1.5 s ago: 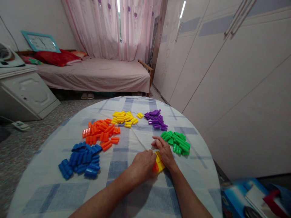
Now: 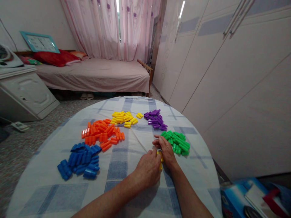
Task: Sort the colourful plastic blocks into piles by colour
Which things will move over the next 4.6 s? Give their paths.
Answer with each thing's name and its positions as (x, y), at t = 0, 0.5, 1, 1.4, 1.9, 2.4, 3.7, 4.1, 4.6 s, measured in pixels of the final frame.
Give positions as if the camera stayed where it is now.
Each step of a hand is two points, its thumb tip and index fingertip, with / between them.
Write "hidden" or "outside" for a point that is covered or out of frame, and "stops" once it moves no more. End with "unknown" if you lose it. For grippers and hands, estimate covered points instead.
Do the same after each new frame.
yellow plastic block: (159, 154) (148, 146) (146, 147) (144, 143) (141, 143) (127, 124) hidden hidden hidden
yellow plastic block: (161, 165) (152, 144) (150, 147) (150, 146) (154, 146) (150, 146) hidden hidden hidden
pile of blue blocks: (81, 160) (81, 160) (81, 160) (81, 160) (81, 160) (81, 160) (86, 161) (92, 159) (101, 173)
left hand: (159, 169)/(160, 160) (143, 148)/(145, 145) (147, 150)/(147, 145) (144, 148)/(147, 138) (140, 146)/(144, 141) (131, 128)/(127, 119) (86, 140)/(89, 135) (86, 153)/(89, 144) (94, 165)/(100, 153)
right hand: (160, 137)/(155, 136) (153, 148)/(150, 138) (151, 150)/(147, 141) (149, 152)/(146, 141) (152, 149)/(153, 143) (148, 149)/(148, 143) (151, 147)/(148, 141) stops

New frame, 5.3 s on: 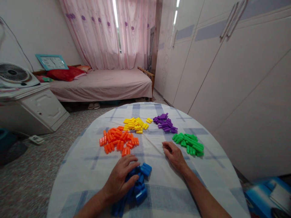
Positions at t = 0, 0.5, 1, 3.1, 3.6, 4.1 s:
pile of blue blocks: (136, 187) (137, 169) stops
pile of orange blocks: (118, 140) (114, 138) (110, 138) (109, 142) stops
left hand: (136, 172)/(140, 163) (137, 145)/(136, 145) (128, 146)/(127, 144) (136, 120)/(134, 118) (140, 124)/(135, 119) (152, 125)/(152, 121)

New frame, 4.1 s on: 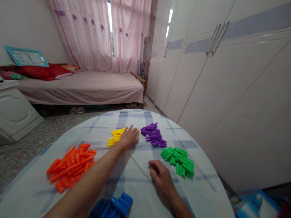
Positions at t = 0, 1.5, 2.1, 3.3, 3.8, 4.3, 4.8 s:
pile of green blocks: (178, 161) (176, 179) (175, 191) (176, 185) stops
pile of purple blocks: (154, 135) (154, 135) (154, 135) (158, 141) (164, 134) (162, 138) (163, 137)
left hand: (139, 137)/(140, 132) (120, 173)/(123, 171) (120, 172)/(124, 171) (119, 172)/(123, 172) (120, 172)/(123, 171) (119, 172)/(123, 171) (124, 189)/(130, 180)
right hand: (153, 170)/(148, 166) (170, 154)/(167, 148) (160, 170)/(156, 164) (147, 129)/(147, 125) (148, 144)/(145, 135) (163, 126)/(163, 124) (154, 185)/(149, 168)

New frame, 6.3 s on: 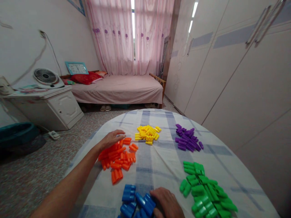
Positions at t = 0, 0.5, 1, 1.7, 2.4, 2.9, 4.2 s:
pile of blue blocks: (136, 205) hidden hidden (136, 208) outside outside (144, 216)
pile of orange blocks: (118, 158) (114, 152) (114, 152) (114, 152) (118, 152) (116, 151) (117, 154)
left hand: (127, 137)/(127, 135) (149, 146)/(146, 131) (151, 142)/(148, 129) (147, 139)/(146, 134) (126, 165)/(128, 155) (132, 160)/(134, 158) (142, 191)/(143, 182)

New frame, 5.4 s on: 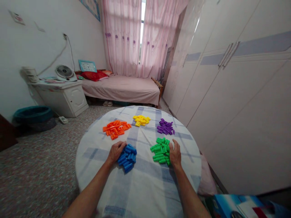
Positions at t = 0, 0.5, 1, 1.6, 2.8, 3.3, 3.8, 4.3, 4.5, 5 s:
pile of blue blocks: (128, 157) (126, 161) (126, 160) (126, 160) (126, 160) (128, 159) (127, 157) (129, 158) (130, 157) (136, 154)
pile of green blocks: (161, 151) (161, 158) (161, 158) (161, 158) (161, 158) (162, 157) (157, 154) (153, 154) (151, 153) (152, 148)
pile of purple blocks: (165, 127) (165, 127) (166, 128) (163, 130) (143, 132) stops
left hand: (126, 142)/(127, 146) (127, 143)/(128, 146) (126, 143)/(127, 148) (125, 144)/(126, 148) (126, 142)/(127, 147) (126, 143)/(127, 147) (125, 161)/(122, 148) (126, 172)/(125, 148) (125, 170)/(126, 148) (132, 157)/(133, 147)
right hand: (170, 144)/(171, 139) (171, 135)/(169, 132) (171, 120)/(171, 120) (162, 117)/(162, 118) (146, 128)/(146, 125) (174, 148)/(175, 145) (163, 153)/(166, 148) (151, 166)/(158, 150) (149, 169)/(154, 151) (144, 162)/(146, 147)

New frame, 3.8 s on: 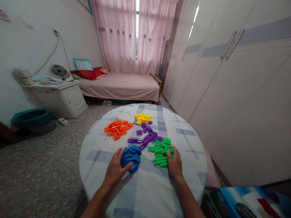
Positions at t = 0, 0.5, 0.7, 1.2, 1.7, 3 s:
pile of blue blocks: (131, 157) (133, 158) (134, 156) (140, 153) (144, 137) (137, 135)
pile of green blocks: (161, 152) (157, 153) (155, 151) (156, 147) (157, 144) (146, 149)
left hand: (130, 162)/(126, 149) (131, 173)/(128, 149) (130, 170)/(129, 149) (136, 157)/(136, 147) (145, 139)/(144, 136) (144, 166)/(141, 146)
right hand: (168, 152)/(171, 146) (156, 165)/(162, 149) (154, 169)/(158, 150) (149, 162)/(150, 146) (145, 142)/(145, 136) (146, 155)/(149, 142)

